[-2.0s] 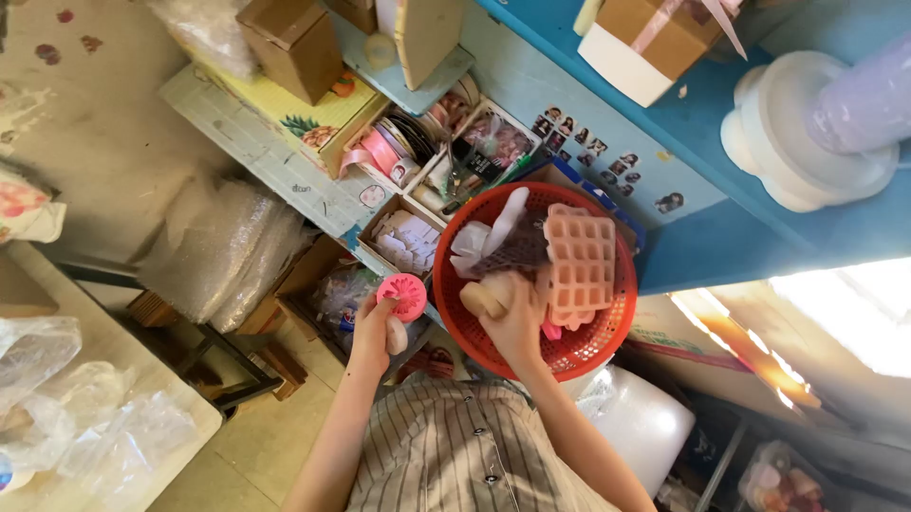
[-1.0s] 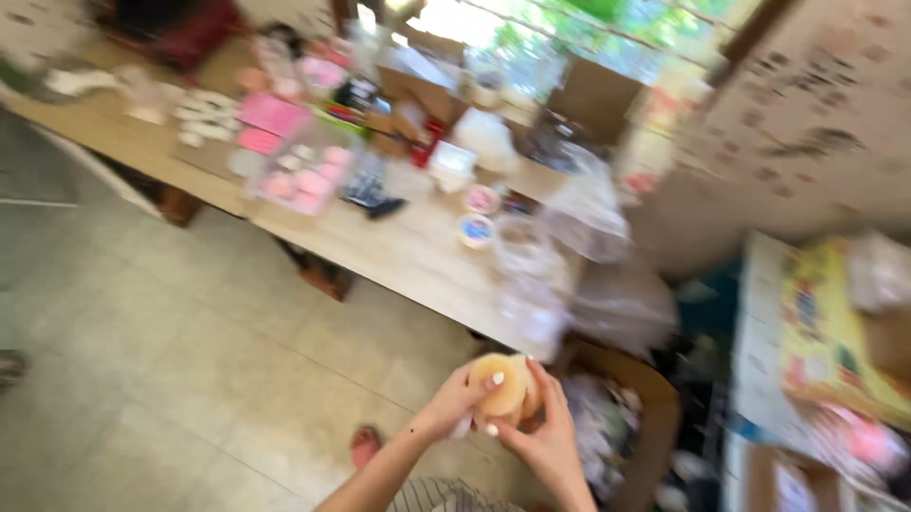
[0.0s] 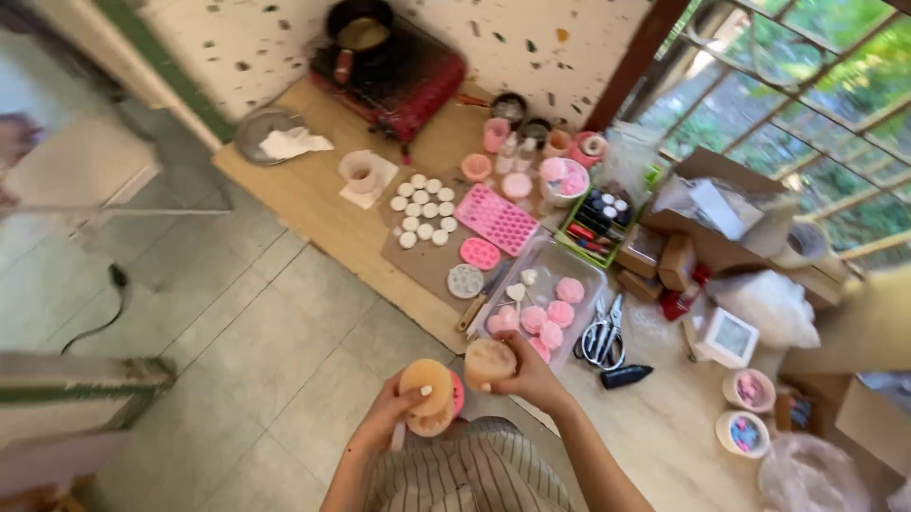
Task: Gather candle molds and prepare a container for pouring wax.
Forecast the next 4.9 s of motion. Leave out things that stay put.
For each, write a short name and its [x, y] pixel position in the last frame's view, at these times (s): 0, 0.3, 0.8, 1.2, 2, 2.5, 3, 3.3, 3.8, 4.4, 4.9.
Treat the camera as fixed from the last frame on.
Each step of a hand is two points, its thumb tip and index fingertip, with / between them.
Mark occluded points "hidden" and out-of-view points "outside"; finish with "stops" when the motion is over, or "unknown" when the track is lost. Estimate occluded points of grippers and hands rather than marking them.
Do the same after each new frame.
bright pink round flower mold: [455, 393] [480, 364] [537, 386] [539, 385] [542, 382] [543, 390] [558, 388] [554, 422] [600, 422] [612, 425] [612, 425]
small white round mold: [399, 434] [417, 370] [478, 393] [496, 408] [488, 405] [497, 407] [507, 408] [507, 426] [522, 389] [530, 388] [437, 271]
beige round mold: [490, 363] [613, 404] [574, 396] stops
beige round mold: [424, 384] [464, 335] [528, 359] [569, 407] [599, 425] [618, 421] hidden hidden hidden hidden hidden
beige round mold: [430, 418] [449, 368] [515, 389] [536, 427] [528, 395] [546, 417] [600, 420] [616, 419] hidden hidden hidden
left hand: [426, 389]/[435, 375] [461, 340]/[467, 343] [518, 362]/[518, 367] [548, 407]/[549, 401] [521, 374]/[527, 378] [543, 396]/[539, 391] [544, 399]/[555, 374] [544, 431]/[562, 391] [526, 359]/[538, 371] [513, 382]/[516, 374] [433, 277]/[425, 268]
right hand: [488, 387]/[491, 342] [598, 391]/[623, 405] [553, 401]/[595, 391] [572, 433]/[590, 380] [573, 434]/[615, 416] [531, 429]/[569, 390] [573, 429]/[617, 407] [545, 440]/[574, 399] [578, 428]/[618, 410] [529, 411]/[554, 380] outside

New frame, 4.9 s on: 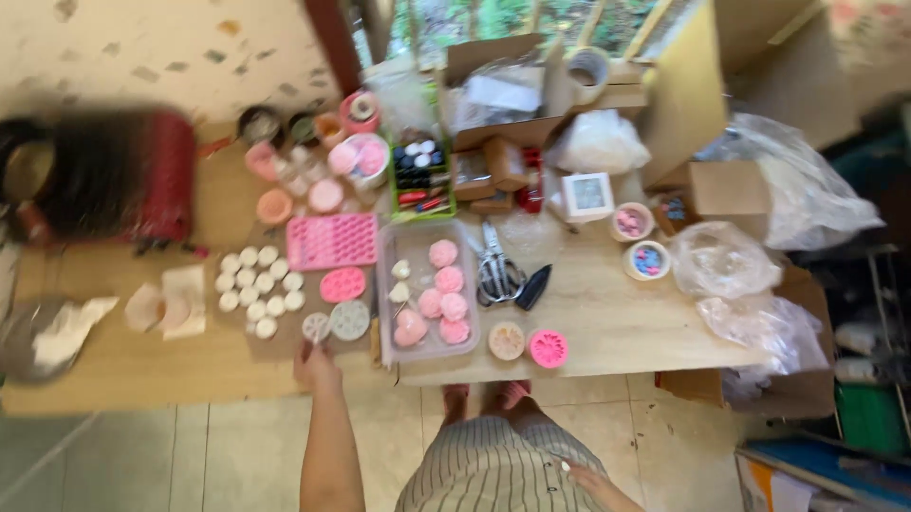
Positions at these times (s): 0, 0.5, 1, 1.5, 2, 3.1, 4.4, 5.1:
left hand: [316, 335]/[303, 333] [590, 296]/[588, 271] outside outside outside outside outside outside

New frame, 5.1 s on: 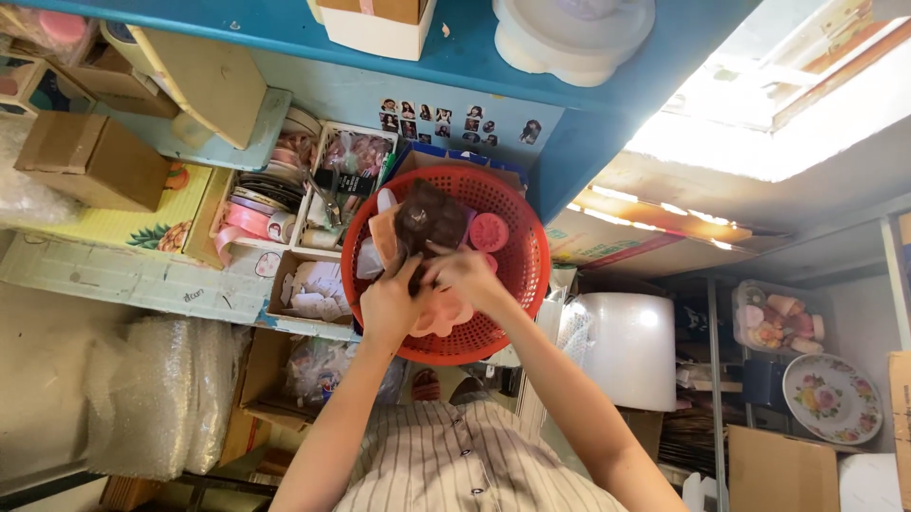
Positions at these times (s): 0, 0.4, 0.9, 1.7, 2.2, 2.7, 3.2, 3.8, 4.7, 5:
peach square-grid tray mold: [386, 235] [394, 222] [409, 226] [392, 237] stops
dark brown chocolate tray mold: [431, 218] [425, 235] [457, 243] [421, 277] stops
tan round mold: hidden hidden hidden [422, 297] [401, 316] [384, 332] [380, 341] [396, 344] [396, 343] [411, 378]
thick pink round flower mold: [488, 232] [485, 230] [526, 221] [474, 260] [420, 256] [376, 277] [375, 282] [411, 285] [407, 304] [414, 348]
small coral pink round mold: hidden hidden hidden hidden hidden hidden [510, 256] [429, 229] stops
pink round starfish mold: hidden hidden hidden hidden hidden hidden [490, 284] [492, 282] [511, 294] [498, 297]
left hand: [428, 288]/[421, 249] [420, 281]/[388, 244] [448, 289]/[434, 237] [399, 252]/[440, 229] [422, 262]/[410, 247] [379, 279]/[379, 272] [376, 290]/[377, 280] [401, 293]/[410, 285] [376, 273]/[408, 287] [414, 304]/[432, 324]
right hand: [445, 264]/[438, 258] [490, 233]/[501, 227] [546, 237]/[535, 222] [485, 279]/[493, 255] [509, 238]/[500, 244] [472, 259]/[480, 266] [527, 265]/[530, 260] [493, 278]/[500, 258] [495, 326]/[538, 245] [478, 323]/[523, 258]

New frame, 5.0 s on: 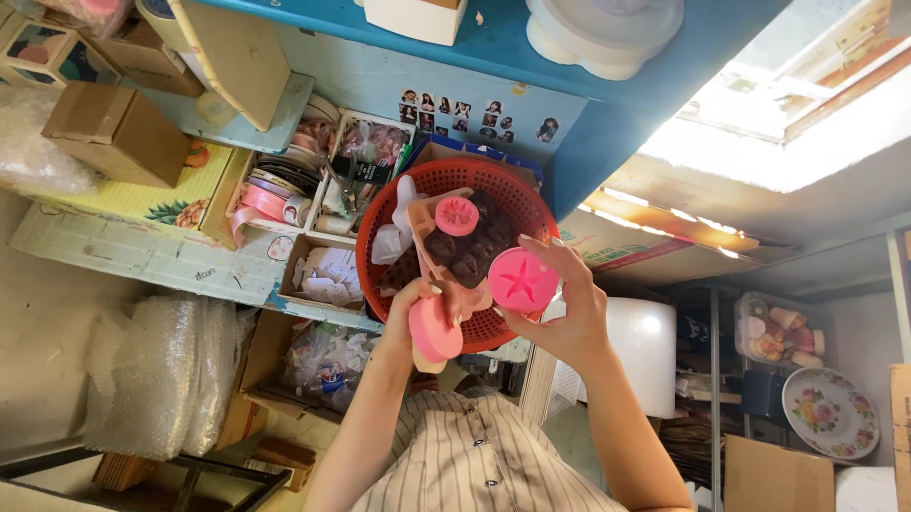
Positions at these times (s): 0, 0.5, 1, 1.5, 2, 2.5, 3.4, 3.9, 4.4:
peach square-grid tray mold: [424, 220] [424, 220] [436, 207] [571, 184] [471, 185] [369, 319] stops
light pink scalloped tray mold: [470, 299] [470, 299] [466, 290] [552, 231] [506, 296] [479, 316] stops
dark brown chocolate tray mold: [473, 246] [473, 246] [491, 215] [513, 212] [530, 210] [496, 281] stops
tan round mold: [427, 360] [392, 389] [361, 383] [323, 402] [332, 397] [331, 403] [318, 414] [319, 432] [355, 434]
thick pink round flower mold: [434, 329] [397, 357] [360, 353] [314, 374] [323, 367] [322, 374] [305, 385] [300, 403] [342, 401]
small coral pink round mold: [455, 215] [455, 215] [476, 210] [512, 216] [552, 222] [497, 253] stops
pink round starfish mold: [522, 280] [423, 304] [370, 301] [322, 321] [333, 314] [332, 319] [312, 326] [304, 337] [351, 333]
cream round flower mold: hidden hidden hidden [443, 209] [443, 209] [443, 209] hidden hidden [463, 230]
left hand: [434, 287]/[451, 308] [409, 312]/[415, 326] [356, 313]/[366, 327] [308, 330]/[319, 348] [321, 321]/[333, 337] [319, 327]/[326, 351] [296, 338]/[308, 364] [288, 355]/[304, 382] [336, 349]/[348, 381]
right hand: [499, 306]/[552, 242] [506, 263]/[510, 225] [450, 256]/[460, 216] [582, 239]/[589, 231] [515, 254]/[534, 218] [477, 186]/[489, 180] [457, 180]/[457, 182] [470, 210]/[468, 204] [488, 239]/[486, 228]

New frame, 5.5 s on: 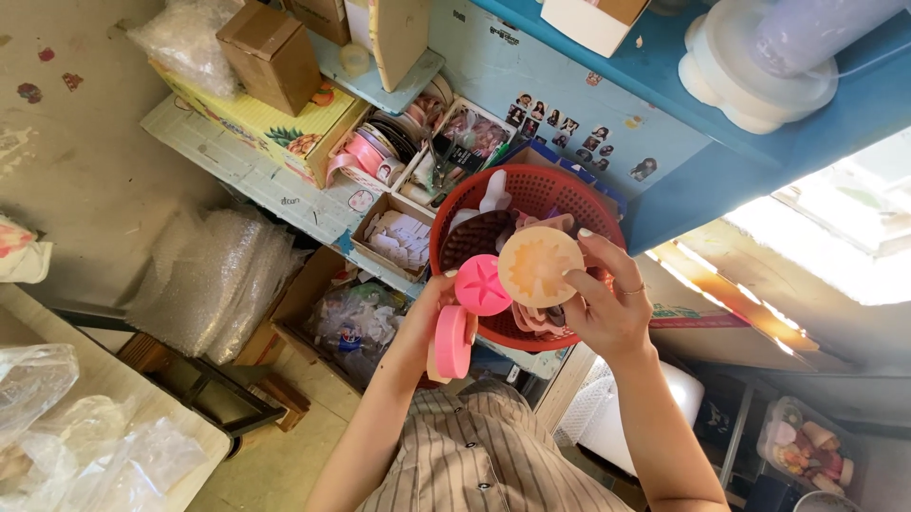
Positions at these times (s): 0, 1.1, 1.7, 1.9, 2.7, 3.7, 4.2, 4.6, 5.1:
peach square-grid tray mold: [548, 225] [548, 225] [548, 225] [548, 225] [548, 225] [554, 214] [636, 176] [652, 163] [560, 196]
light pink scalloped tray mold: [534, 313] [534, 313] [534, 313] [534, 313] [534, 313] [554, 306] [595, 222] [607, 213] [552, 274]
dark brown chocolate tray mold: [555, 288] [555, 288] [555, 288] [555, 288] [555, 288] [576, 233] [578, 229] [579, 226] [581, 220]
tan round mold: [434, 363] [448, 349] [458, 350] [453, 353] [426, 368] [415, 356] [417, 352] [414, 352] [407, 353]
thick pink round flower mold: [451, 341] [438, 312] [431, 324] [425, 325] [433, 333] [426, 332] [428, 328] [423, 327] [414, 327]
small coral pink round mold: [573, 259] [573, 259] [573, 259] [573, 259] [573, 259] hidden hidden hidden [597, 248]
pink round starfish mold: [484, 284] [461, 260] [453, 249] [453, 250] [570, 225] [582, 226] [582, 226] [582, 226] hidden
cream round flower mold: [541, 266] [505, 283] [460, 310] [454, 312] [446, 326] [440, 329] [441, 327] [437, 325] [429, 324]
left hand: [453, 274]/[476, 304] [437, 260]/[463, 282] [430, 260]/[469, 258] [432, 260]/[476, 267] [421, 297]/[452, 312] [427, 295]/[455, 292] [429, 292]/[456, 288] [425, 290]/[455, 287] [414, 292]/[451, 291]
right hand: [565, 276]/[571, 274] [507, 307]/[524, 272] [461, 294]/[495, 260] [459, 300]/[484, 257] [584, 231]/[586, 225] [550, 280]/[561, 235] [620, 232]/[627, 213] [625, 232]/[633, 207] [541, 270]/[564, 221]

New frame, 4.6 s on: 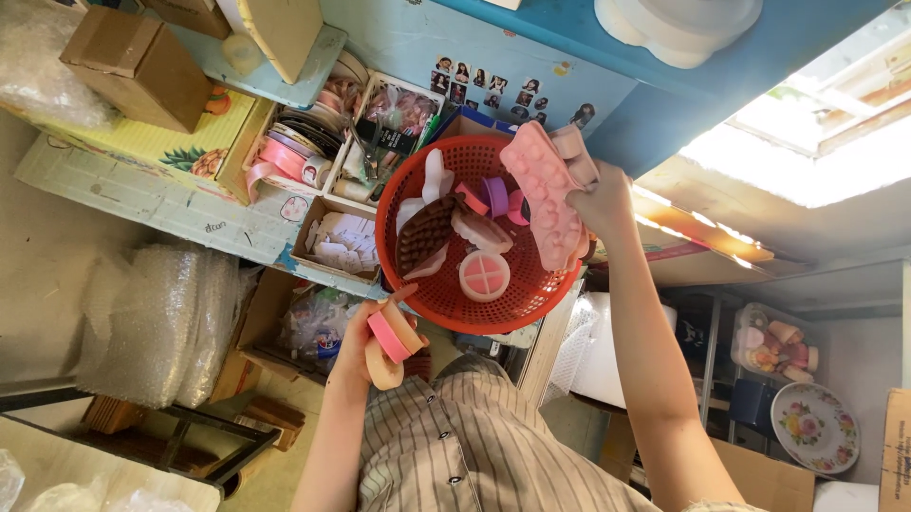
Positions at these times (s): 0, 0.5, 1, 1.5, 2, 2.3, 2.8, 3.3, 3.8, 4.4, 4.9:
peach square-grid tray mold: [574, 154] [487, 199] [467, 221] stops
light pink scalloped tray mold: [545, 192] [501, 269] [488, 285] [488, 285] [488, 285] [488, 285] [488, 285] [488, 285] [488, 285] [488, 285] hidden
dark brown chocolate tray mold: [521, 205] [520, 203] [507, 222] [481, 262] stops
tan round mold: [383, 366] [376, 369] [368, 386] [365, 380] [376, 385] [369, 388] [382, 392] [378, 391] [375, 378] [390, 368] [388, 371]
thick pink round flower mold: [387, 337] [378, 340] [366, 358] [364, 349] [375, 353] [365, 356] [379, 360] [372, 359] [370, 347] [387, 333] [388, 336]
small coral pink round mold: hidden [542, 232] [533, 245] [518, 268] stops
cream round flower mold: [403, 329] [393, 330] [381, 346] [379, 337] [389, 341] [378, 344] [392, 348] [385, 347] [383, 333] [404, 319] [408, 323]
pink round daisy mold: [471, 198] [471, 198] [477, 180] [483, 160] [462, 169] stops
translucent white cylindrical mold: [484, 274] [484, 274] [484, 274] [484, 274] [484, 274] [443, 287] [445, 279] [446, 279] [446, 279] [446, 279] hidden
flat hot pink round mold: hidden hidden hidden hidden hidden hidden hidden hidden [512, 226] [484, 225] [443, 287]
left hand: [379, 301]/[413, 286] [369, 305]/[408, 291] [355, 323]/[395, 309] [351, 313]/[383, 317] [362, 319]/[395, 324] [353, 324]/[389, 326] [366, 325]/[401, 327] [360, 324]/[397, 326] [356, 312]/[394, 316] [381, 294]/[428, 286] [384, 294]/[424, 289]
right hand: [573, 193]/[577, 165] [498, 247]/[511, 191] [472, 179]/[475, 168] [509, 145]/[503, 147] [474, 182]/[470, 161] [474, 292]/[447, 284] [484, 295]/[478, 286] [491, 295]/[475, 255] [515, 242]/[497, 226] [521, 223]/[502, 236] [462, 272]/[471, 270]

